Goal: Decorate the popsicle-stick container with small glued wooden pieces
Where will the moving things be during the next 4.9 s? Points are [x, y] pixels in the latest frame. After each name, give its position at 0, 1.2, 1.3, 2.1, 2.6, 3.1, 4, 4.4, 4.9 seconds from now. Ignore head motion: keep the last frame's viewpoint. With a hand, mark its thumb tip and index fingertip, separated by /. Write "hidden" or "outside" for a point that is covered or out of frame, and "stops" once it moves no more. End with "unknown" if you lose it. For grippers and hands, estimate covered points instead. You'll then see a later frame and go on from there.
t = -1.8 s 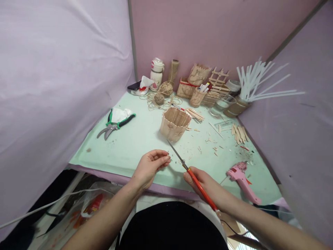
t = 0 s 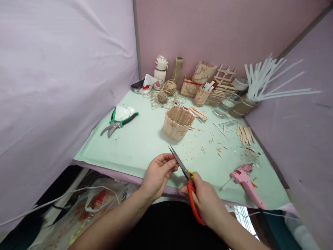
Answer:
scissors with red and yellow handles: [188, 177] [190, 176] [190, 177] [190, 176] [190, 177] [190, 178] [192, 178] [193, 177] [197, 182]
left hand: [177, 160]/[174, 157] [177, 158]/[175, 158] [177, 159]/[175, 158] [176, 159]/[174, 157] [176, 159]/[175, 157] [176, 159]/[174, 157] [179, 157]/[177, 160] [179, 160]/[179, 163] [182, 163]/[180, 168]
right hand: [187, 186]/[191, 187] [184, 187]/[194, 185] [185, 187]/[194, 185] [183, 188]/[192, 185] [184, 188]/[192, 185] [183, 187]/[193, 186] [190, 184]/[194, 186] [187, 189]/[196, 187] [195, 187]/[202, 191]

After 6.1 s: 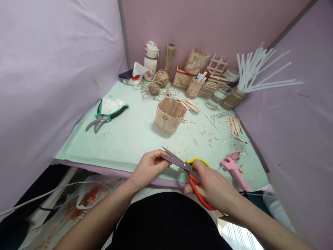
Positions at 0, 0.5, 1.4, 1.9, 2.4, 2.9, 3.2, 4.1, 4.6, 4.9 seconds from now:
scissors with red and yellow handles: [188, 169] [188, 171] [184, 167] [193, 151] [192, 151] [186, 169] [184, 168] [185, 168] [189, 171] [192, 173]
small wooden stick piece: [169, 157] [169, 159] [170, 152] [176, 160] [172, 153] [168, 151] [167, 151] [171, 152] [175, 154] [176, 154]
left hand: [170, 164]/[172, 160] [170, 164]/[172, 161] [171, 150]/[170, 152] [179, 161]/[177, 162] [172, 153]/[172, 155] [171, 152]/[171, 154] [171, 153]/[171, 154] [175, 152]/[173, 153] [177, 153]/[176, 155] [178, 154]/[177, 156]
right hand: [186, 181]/[194, 176] [185, 185]/[195, 178] [183, 174]/[188, 175] [178, 161]/[180, 157] [177, 166]/[184, 158] [177, 188]/[190, 178] [174, 187]/[186, 175] [183, 174]/[191, 175] [185, 183]/[194, 184] [185, 179]/[195, 185]

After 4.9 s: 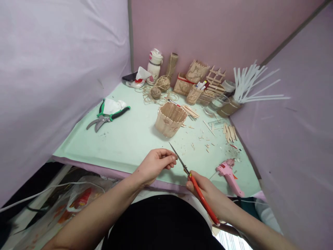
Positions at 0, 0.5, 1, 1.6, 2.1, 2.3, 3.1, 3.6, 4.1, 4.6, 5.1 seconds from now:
scissors with red and yellow handles: [190, 176] [188, 169] [191, 175] [203, 159] [195, 161] [195, 159] [183, 169] [190, 167] [188, 171] [189, 175] [201, 156]
left hand: [178, 157]/[176, 159] [181, 151]/[180, 154] [181, 158]/[180, 160] [183, 157]/[179, 161] [179, 156]/[179, 159] [176, 153]/[175, 155] [174, 153]/[174, 153] [176, 154]/[175, 155] [171, 158]/[173, 158] [175, 160]/[176, 160] [180, 163]/[178, 165]
right hand: [183, 181]/[193, 188] [182, 175]/[190, 179] [183, 186]/[196, 188] [186, 165]/[190, 163] [179, 165]/[182, 159] [180, 169]/[186, 164] [178, 177]/[187, 177] [185, 175]/[194, 176] [185, 182]/[193, 176] [190, 183]/[195, 183] [182, 165]/[183, 158]

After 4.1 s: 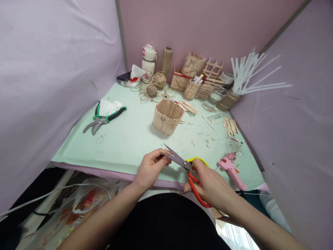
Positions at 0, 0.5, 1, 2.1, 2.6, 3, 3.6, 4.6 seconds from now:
scissors with red and yellow handles: [188, 168] [189, 173] [200, 153] [181, 165] [181, 166] [182, 170] [189, 155] [185, 168]
small wooden stick piece: [169, 155] [170, 157] [175, 161] [164, 150] [165, 151] [167, 153] [172, 155] [167, 154]
left hand: [170, 156]/[172, 156] [173, 158]/[174, 159] [179, 162]/[177, 163] [167, 152]/[166, 152] [168, 153]/[166, 152] [169, 154]/[169, 154] [174, 154]/[172, 156] [169, 156]/[169, 156]
right hand: [186, 180]/[193, 173] [191, 180]/[195, 180] [181, 163]/[182, 156] [175, 178]/[186, 171] [175, 178]/[186, 173] [177, 176]/[187, 177] [178, 167]/[189, 167] [181, 184]/[191, 176]

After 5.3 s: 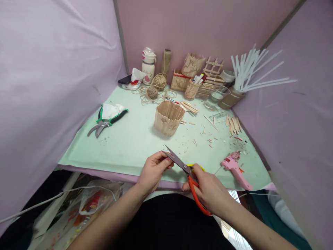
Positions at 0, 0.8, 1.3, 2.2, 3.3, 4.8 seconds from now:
scissors with red and yellow handles: [188, 172] [199, 153] [197, 151] [183, 166] [187, 170] [191, 166]
small wooden stick piece: [170, 156] [177, 158] [178, 159] [166, 152] [170, 155] [172, 157]
left hand: [173, 157]/[174, 158] [177, 156]/[177, 160] [179, 159]/[178, 163] [170, 153]/[169, 154] [173, 156]/[173, 157] [174, 156]/[173, 158]
right hand: [190, 180]/[194, 180] [179, 160]/[184, 157] [180, 158]/[189, 158] [178, 175]/[189, 173] [184, 177]/[193, 178] [189, 178]/[197, 174]

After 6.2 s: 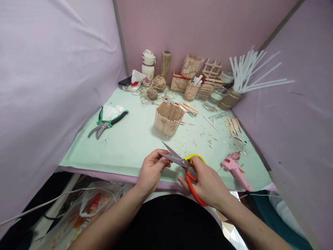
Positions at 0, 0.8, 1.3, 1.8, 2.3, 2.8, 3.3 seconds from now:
scissors with red and yellow handles: [186, 165] [186, 167] [188, 169] [194, 158] [196, 158] [197, 159] [184, 163]
small wooden stick piece: [167, 156] [169, 156] [170, 158] [177, 161] [177, 161] [179, 161] [169, 155]
left hand: [170, 156]/[169, 155] [170, 157]/[169, 156] [172, 157]/[172, 157] [177, 160]/[177, 163] [178, 161]/[177, 163] [179, 161]/[179, 164] [170, 155]/[169, 156]
right hand: [183, 177]/[190, 170] [181, 175]/[192, 173] [183, 175]/[195, 177] [180, 164]/[183, 160] [180, 163]/[181, 157] [180, 162]/[182, 157] [178, 175]/[188, 168]

